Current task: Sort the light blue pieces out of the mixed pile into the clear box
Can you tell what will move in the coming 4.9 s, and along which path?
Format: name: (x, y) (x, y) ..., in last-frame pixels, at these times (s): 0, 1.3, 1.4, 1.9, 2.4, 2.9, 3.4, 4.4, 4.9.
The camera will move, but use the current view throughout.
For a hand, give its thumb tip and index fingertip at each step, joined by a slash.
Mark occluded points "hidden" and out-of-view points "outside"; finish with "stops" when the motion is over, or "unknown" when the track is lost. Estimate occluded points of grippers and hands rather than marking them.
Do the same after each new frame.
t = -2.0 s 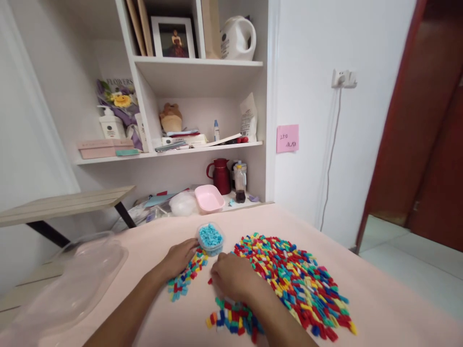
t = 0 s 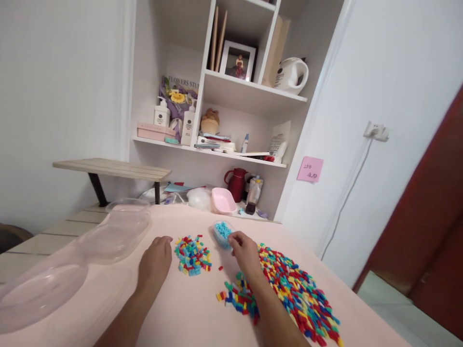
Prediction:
light blue piece: hidden hidden hidden (202, 265) (225, 227) hidden hidden hidden hidden
light blue piece: hidden hidden hidden hidden hidden hidden hidden (199, 270) (230, 228)
right hand: (231, 240)/(228, 243) (221, 264)/(209, 258) (216, 264)/(206, 260) (206, 271)/(200, 264) (227, 232)/(223, 226) (216, 258)/(210, 258) (201, 277)/(198, 268) (203, 275)/(198, 270) (229, 234)/(227, 226)

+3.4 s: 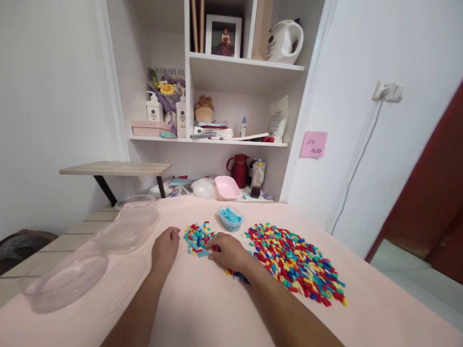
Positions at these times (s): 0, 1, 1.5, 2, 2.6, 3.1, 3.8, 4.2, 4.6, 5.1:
light blue piece: hidden (208, 252) (233, 212) hidden hidden hidden hidden hidden hidden hidden
light blue piece: hidden hidden hidden hidden hidden (208, 247) (234, 216) hidden hidden hidden
right hand: (210, 258)/(206, 250) (212, 256)/(207, 252) (233, 217)/(230, 210) (226, 226)/(219, 225) (210, 254)/(202, 250) (211, 250)/(208, 249) (237, 219)/(231, 216) (201, 262)/(200, 253) (206, 255)/(202, 254) (209, 250)/(206, 253)

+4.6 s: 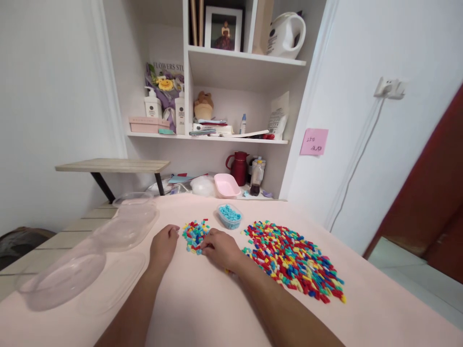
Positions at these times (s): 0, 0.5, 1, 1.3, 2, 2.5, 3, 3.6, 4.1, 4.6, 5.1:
left hand: (173, 232)/(180, 231) (173, 232)/(180, 230) (173, 232)/(180, 231) (173, 232)/(180, 231) (174, 232)/(179, 230) (174, 232)/(180, 231) (173, 232)/(180, 230) (174, 231)/(179, 230) (174, 230)/(180, 230) (182, 232)/(187, 233) (183, 234)/(187, 236)
right hand: (205, 252)/(201, 252) (208, 247)/(205, 251) (206, 249)/(203, 250) (208, 250)/(203, 246) (239, 211)/(235, 205) (213, 238)/(203, 237) (211, 254)/(202, 252) (212, 239)/(208, 242) (253, 204)/(248, 201) (216, 241)/(204, 233) (220, 241)/(214, 239)

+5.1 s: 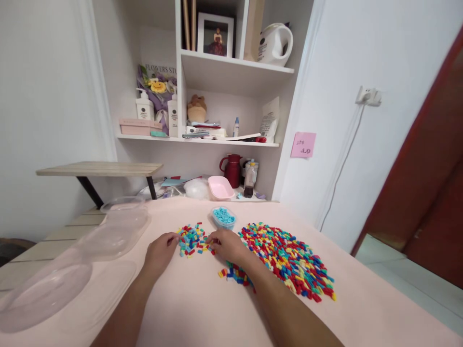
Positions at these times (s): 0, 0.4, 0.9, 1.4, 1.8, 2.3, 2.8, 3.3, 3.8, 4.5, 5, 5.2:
light blue piece: hidden hidden hidden (205, 251) (229, 212) hidden hidden hidden hidden hidden hidden hidden
right hand: (214, 245)/(208, 243) (218, 245)/(211, 249) (214, 247)/(206, 249) (209, 259)/(207, 255) (229, 214)/(226, 209) (209, 243)/(199, 240) (212, 243)/(202, 245) (210, 244)/(201, 245) (212, 244)/(206, 246) (232, 213)/(230, 212) (209, 239)/(200, 235) (193, 267)/(178, 254)

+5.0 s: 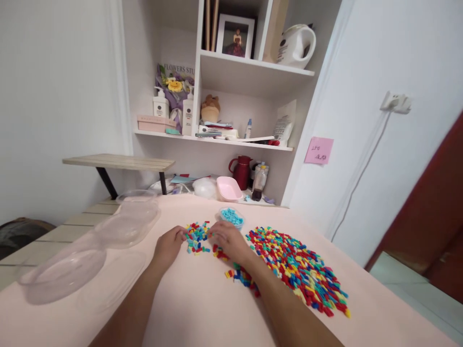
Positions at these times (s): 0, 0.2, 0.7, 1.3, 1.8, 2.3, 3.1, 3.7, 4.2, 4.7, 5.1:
light blue piece: hidden hidden hidden hidden hidden hidden hidden hidden (211, 255) (231, 213) (233, 212)
right hand: (217, 237)/(208, 233) (200, 263)/(187, 249) (221, 239)/(212, 238) (219, 251)/(214, 250) (224, 242)/(219, 243) (255, 208)/(247, 207) (240, 219)/(239, 222) (226, 231)/(222, 233) (221, 258)/(213, 255) (231, 217)/(229, 212) (236, 213)/(230, 213)

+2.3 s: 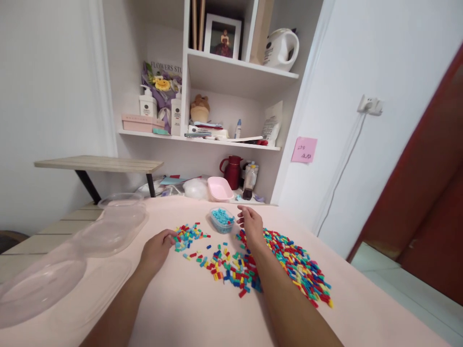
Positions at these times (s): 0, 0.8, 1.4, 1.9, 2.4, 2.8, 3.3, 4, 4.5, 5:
light blue piece: hidden hidden hidden (201, 258) (221, 214) (223, 213) hidden hidden hidden hidden
right hand: (244, 209)/(238, 208) (231, 219)/(229, 223) (216, 232)/(212, 235) (212, 260)/(203, 258) (221, 219)/(219, 213) (226, 215)/(220, 214) (184, 267)/(180, 256) (195, 254)/(188, 254) (242, 205)/(236, 204) (205, 241)/(198, 234)

